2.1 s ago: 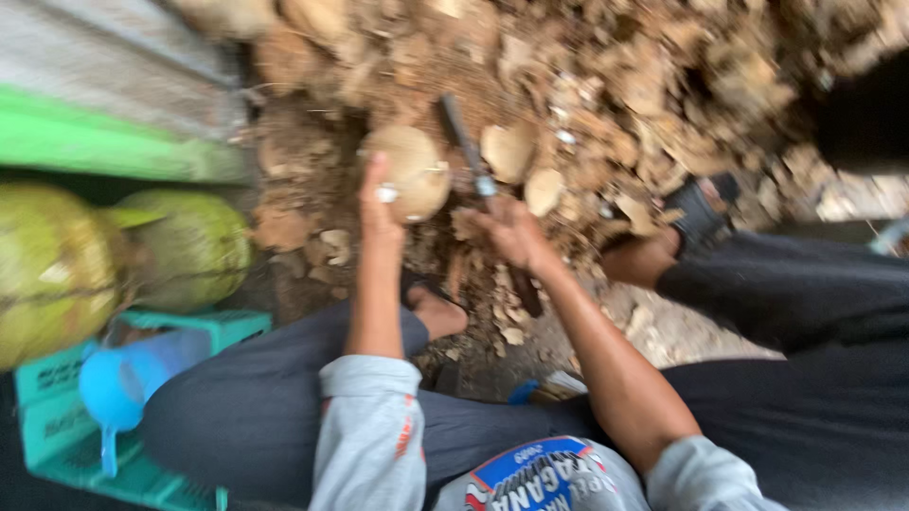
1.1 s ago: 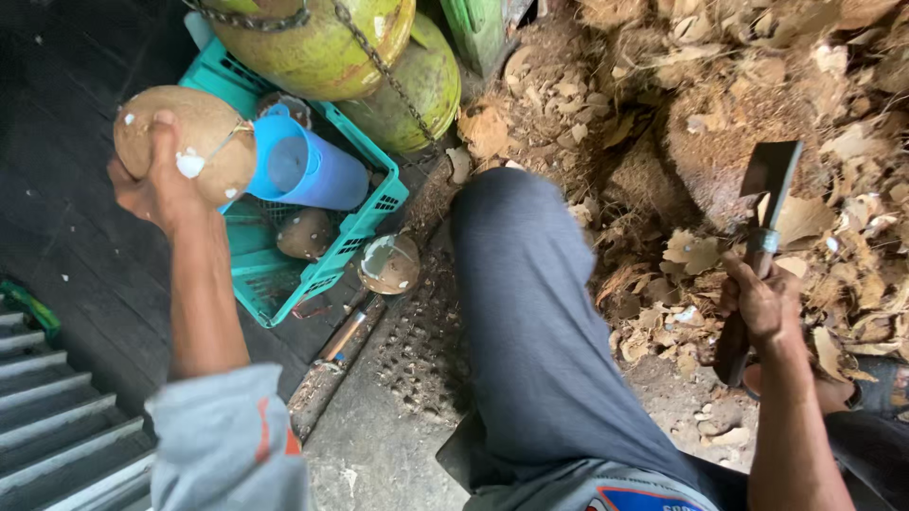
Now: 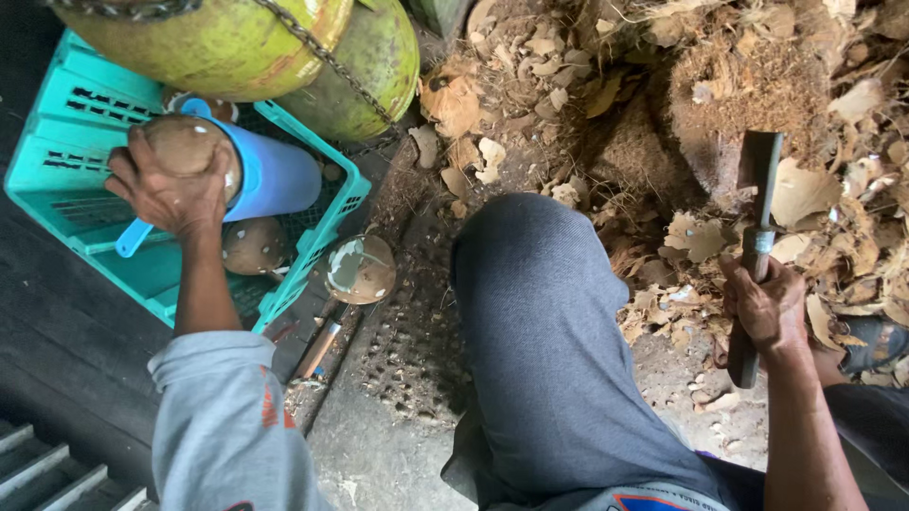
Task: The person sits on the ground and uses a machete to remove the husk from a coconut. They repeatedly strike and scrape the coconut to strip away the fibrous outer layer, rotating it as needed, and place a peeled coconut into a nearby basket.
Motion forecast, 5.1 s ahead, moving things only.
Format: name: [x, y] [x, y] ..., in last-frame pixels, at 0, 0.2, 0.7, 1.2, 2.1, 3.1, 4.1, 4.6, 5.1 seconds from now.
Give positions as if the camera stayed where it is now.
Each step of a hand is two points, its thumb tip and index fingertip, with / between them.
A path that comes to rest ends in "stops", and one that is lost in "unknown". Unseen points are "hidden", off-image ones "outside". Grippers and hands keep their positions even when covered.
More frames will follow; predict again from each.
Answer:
machete with wooden handle: [758, 241] [750, 241] [740, 243] [728, 249] [851, 271] hidden hidden hidden hidden
whole peeled coconut: [187, 160] [196, 161] [187, 163] [225, 135] stops
peeled coconut with open top: hidden hidden hidden [257, 461] [257, 461] [247, 461] [307, 410] [404, 369] outside
left hand: [217, 158]/[137, 133] [175, 139]/[137, 140] [169, 140]/[117, 141] [365, 262]/[325, 262] [450, 309]/[436, 305] [269, 449]/[201, 480] [304, 396]/[282, 396] [437, 348]/[364, 339] outside/[458, 471]
right hand: [723, 264]/[734, 281] [718, 265]/[721, 276] [709, 265]/[715, 280] [698, 270]/[706, 291] [814, 276]/[809, 287] [798, 275]/[808, 287] [775, 264]/[785, 272] [759, 256]/[766, 264] [738, 251]/[745, 257]

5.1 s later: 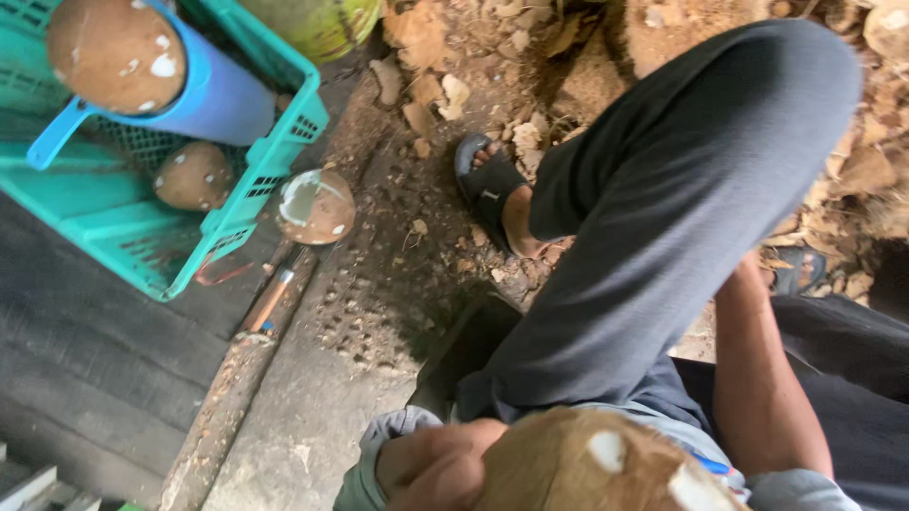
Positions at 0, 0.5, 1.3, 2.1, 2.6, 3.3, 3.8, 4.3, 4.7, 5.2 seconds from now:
machete with wooden handle: hidden hidden [748, 151] [657, 111] [631, 136] [638, 192] [663, 168] [831, 191] [843, 165] [778, 180]
peeled coconut with open top: [604, 466] [459, 393] [302, 244] hidden hidden hidden hidden hidden hidden hidden
coconut with fibrous husk: hidden hidden hidden hidden outside outside outside outside outside [733, 5]
left hand: [497, 403]/[377, 346] [441, 343]/[333, 304] [310, 220]/[240, 210] outside outside outside outside outside [723, 34]/outside [738, 38]/outside
right hand: [681, 168]/[687, 174] [685, 163]/[690, 169] [710, 164]/[716, 176] [637, 127]/[642, 149] [618, 137]/[622, 150] [630, 196]/[633, 192] [663, 196]/[646, 189] [819, 222]/[818, 217] [817, 182]/[795, 203] [748, 187]/[735, 217]

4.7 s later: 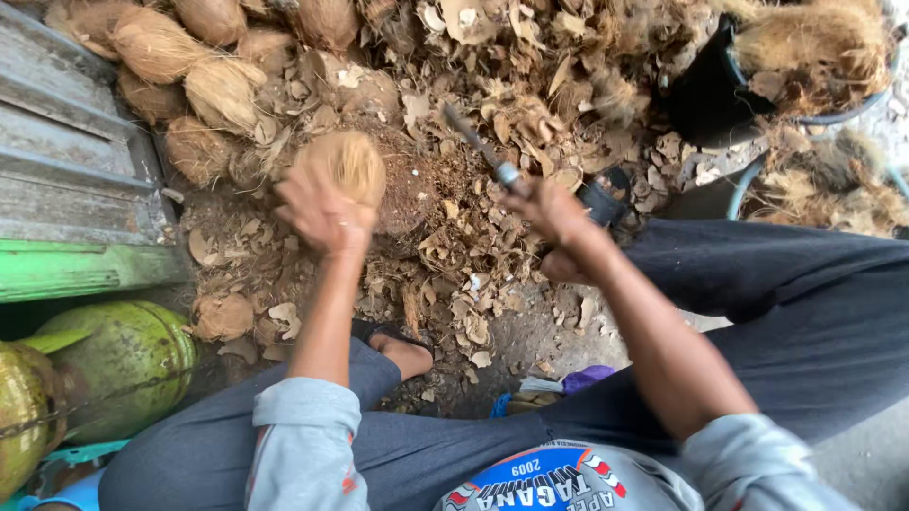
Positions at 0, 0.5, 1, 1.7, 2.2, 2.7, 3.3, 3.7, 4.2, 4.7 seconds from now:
machete with wooden handle: [507, 175] [494, 211] [459, 220] [451, 225] [465, 181] [459, 182] [486, 170] [476, 153] [442, 237] [442, 235]
coconut with fibrous husk: [339, 175] [362, 165] [391, 206] [360, 194] [364, 190] [367, 194] [364, 201] [367, 198] [344, 216] [350, 221]
left hand: [370, 187]/[318, 156] [376, 185]/[325, 150] [369, 198]/[357, 189] [373, 201]/[319, 173] [317, 169]/[322, 168] [326, 171]/[335, 173] [333, 171]/[338, 174] [342, 177]/[338, 163] [315, 198]/[290, 201] [321, 199]/[312, 203]
right hand: [504, 199]/[515, 214] [480, 235]/[501, 251] [448, 241]/[475, 260] [449, 251]/[460, 247] [457, 213]/[477, 224] [451, 217]/[461, 230] [449, 207]/[455, 220] [448, 200]/[458, 209] [455, 272]/[472, 268] [446, 264]/[471, 267]

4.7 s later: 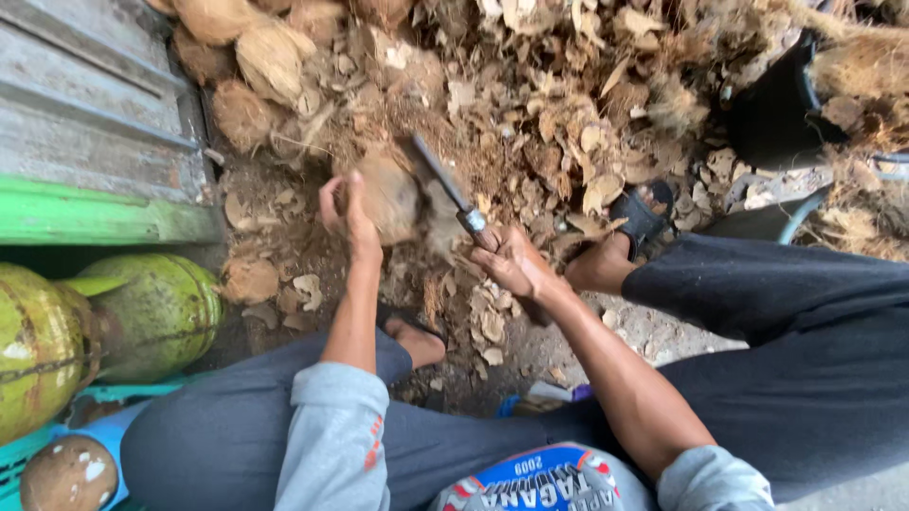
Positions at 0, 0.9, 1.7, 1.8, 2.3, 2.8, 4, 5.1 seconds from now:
machete with wooden handle: [473, 221] [481, 200] [495, 185] [482, 218] [467, 216] [529, 165] [522, 200] [522, 200]
coconut with fibrous husk: [379, 197] [385, 202] [403, 183] [401, 179] [400, 173] [385, 170] [408, 152] [376, 125]
left hand: [354, 171]/[343, 175] [379, 187]/[353, 175] [392, 168]/[356, 172] [392, 167]/[356, 170] [379, 156]/[354, 160] [350, 145]/[349, 158] [449, 163]/[414, 119] [401, 98]/[340, 73]
right hand: [474, 252]/[499, 258] [473, 240]/[482, 251] [473, 216]/[485, 234] [472, 237]/[480, 242] [467, 242]/[469, 241] [509, 196]/[526, 194] [447, 198]/[465, 190] [480, 271]/[491, 277]

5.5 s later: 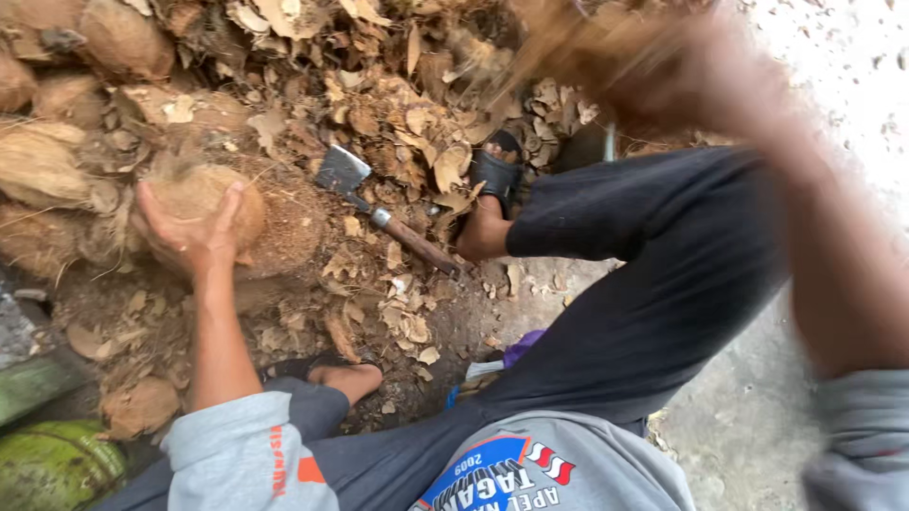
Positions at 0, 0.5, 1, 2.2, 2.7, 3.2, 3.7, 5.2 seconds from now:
machete with wooden handle: [381, 217] [381, 217] [381, 217] [381, 217] [381, 217] [395, 213] [397, 216] [348, 169]
coconut with fibrous husk: [209, 213] [212, 216] [276, 240] [299, 240] [259, 243] [246, 251] [269, 253] [258, 257]
long strip of coconut husk: [582, 50] [658, 106] stops
left hand: [243, 194]/[145, 180] [240, 203]/[140, 182] [324, 263]/[228, 203] [345, 275]/[304, 187] [245, 207]/[207, 218] [191, 249]/[175, 242] [237, 229]/[225, 230] [217, 257]/[203, 255]
right hand: [626, 131]/[643, 98] [712, 171]/[735, 163] unknown

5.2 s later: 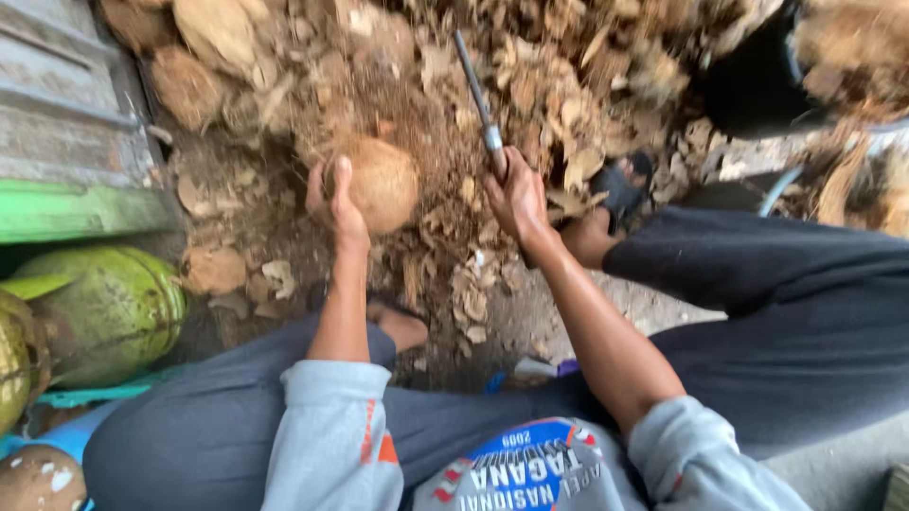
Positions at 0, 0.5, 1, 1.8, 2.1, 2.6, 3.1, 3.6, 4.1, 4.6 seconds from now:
machete with wooden handle: [491, 138] [472, 173] [481, 189] [481, 197] [458, 192] [457, 206] [455, 202] [452, 214] [444, 204] [450, 218]
coconut with fibrous husk: [372, 186] [376, 175] [376, 170] [381, 177] [383, 180] [374, 187] [380, 169] [371, 179] [371, 163] [372, 188]
left hand: [343, 171]/[325, 164] [345, 144]/[334, 150] [347, 132]/[331, 146] [363, 138]/[361, 137] [375, 145]/[353, 150] [353, 151]/[350, 148] [357, 130]/[346, 134] [350, 140]/[345, 144] [342, 130]/[348, 148] [349, 134]/[335, 132]
right hand: [486, 179]/[494, 183] [464, 200]/[483, 217] [461, 207]/[470, 225] [458, 210]/[467, 225] [448, 214]/[459, 229] [449, 230]/[466, 238] [443, 214]/[455, 230] [438, 227]/[459, 243] [433, 222]/[455, 244] [437, 233]/[455, 255]

